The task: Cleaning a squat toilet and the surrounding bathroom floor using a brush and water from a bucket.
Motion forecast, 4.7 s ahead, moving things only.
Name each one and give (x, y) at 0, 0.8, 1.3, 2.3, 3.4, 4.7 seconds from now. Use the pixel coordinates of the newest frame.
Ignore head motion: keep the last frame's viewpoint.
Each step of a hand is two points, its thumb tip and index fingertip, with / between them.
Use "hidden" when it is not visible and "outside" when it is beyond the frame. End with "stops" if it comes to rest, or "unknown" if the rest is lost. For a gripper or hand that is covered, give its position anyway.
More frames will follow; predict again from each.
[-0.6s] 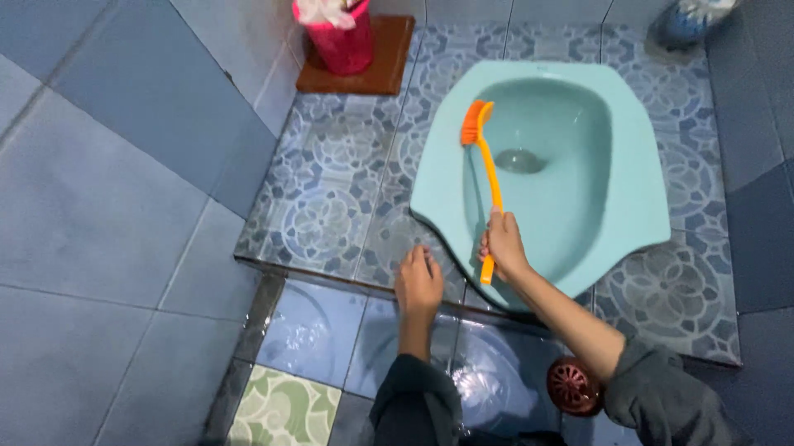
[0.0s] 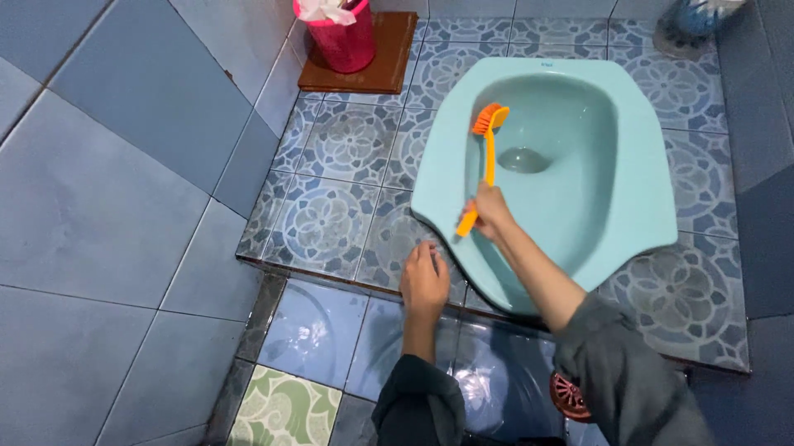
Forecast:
orange scrub brush: (490, 170) (511, 186) (492, 220) (463, 268) (461, 260) (496, 283)
left hand: (437, 255)/(433, 245) (437, 261)/(432, 250) (449, 285)/(435, 276) (442, 292)/(434, 283) (426, 283)/(419, 275) (443, 297)/(437, 291)
right hand: (483, 174)/(475, 185) (503, 204)/(518, 208) (509, 246)/(520, 244) (483, 289)/(489, 282) (473, 272)/(481, 270) (520, 296)/(526, 300)

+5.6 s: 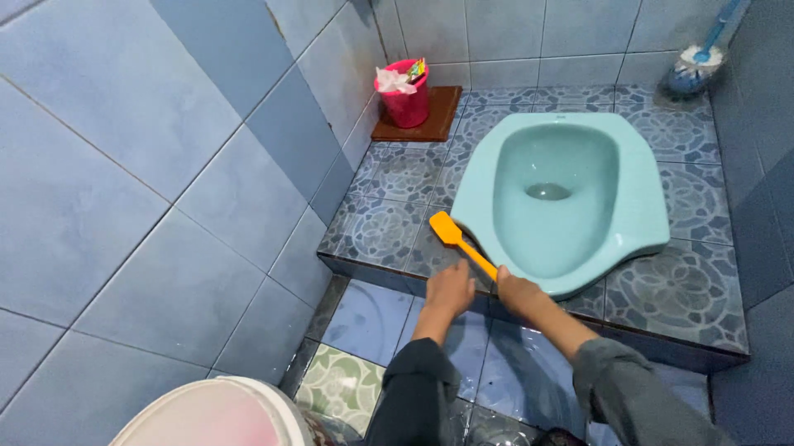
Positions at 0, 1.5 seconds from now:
orange scrub brush: (488, 268) (527, 306)
left hand: (472, 281)/(461, 271) (470, 217)/(458, 209)
right hand: (503, 281)/(506, 277) (563, 323)/(564, 316)

